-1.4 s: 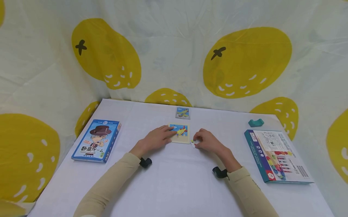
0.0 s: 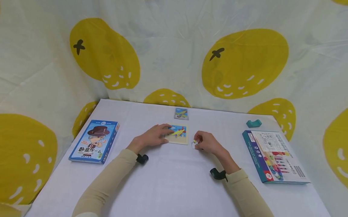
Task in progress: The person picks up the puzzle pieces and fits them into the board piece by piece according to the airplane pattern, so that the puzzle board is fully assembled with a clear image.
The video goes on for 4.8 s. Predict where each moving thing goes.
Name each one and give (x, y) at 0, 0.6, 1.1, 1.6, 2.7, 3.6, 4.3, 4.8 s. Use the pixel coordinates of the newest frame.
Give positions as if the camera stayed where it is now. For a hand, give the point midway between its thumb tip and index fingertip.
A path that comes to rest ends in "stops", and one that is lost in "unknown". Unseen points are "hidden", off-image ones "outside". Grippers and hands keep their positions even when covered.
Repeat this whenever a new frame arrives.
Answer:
puzzle piece with red patch: (194, 144) (188, 141) (177, 139) (171, 139) stops
right hand: (199, 145) (192, 140) (181, 136) (176, 137) (179, 138) (198, 138) (209, 149) (208, 148)

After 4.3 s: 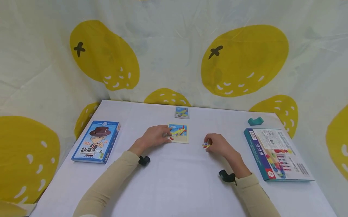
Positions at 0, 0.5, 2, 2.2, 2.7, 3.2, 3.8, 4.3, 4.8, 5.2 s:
multicolored airplane puzzle piece: (206, 145) (204, 145) (176, 137) (176, 137) (176, 137) (178, 138) stops
right hand: (209, 148) (209, 147) (182, 137) (182, 137) (182, 137) (186, 137) (214, 140) (216, 144) (216, 145) (216, 148)

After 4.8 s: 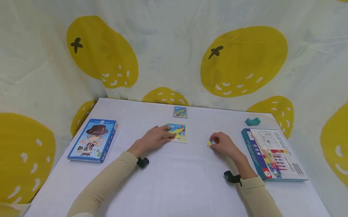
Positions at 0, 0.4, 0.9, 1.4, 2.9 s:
yellow and blue puzzle piece: (210, 143) (210, 146) (210, 145) (205, 141) (181, 137)
right hand: (214, 144) (214, 147) (215, 147) (209, 139) (185, 136)

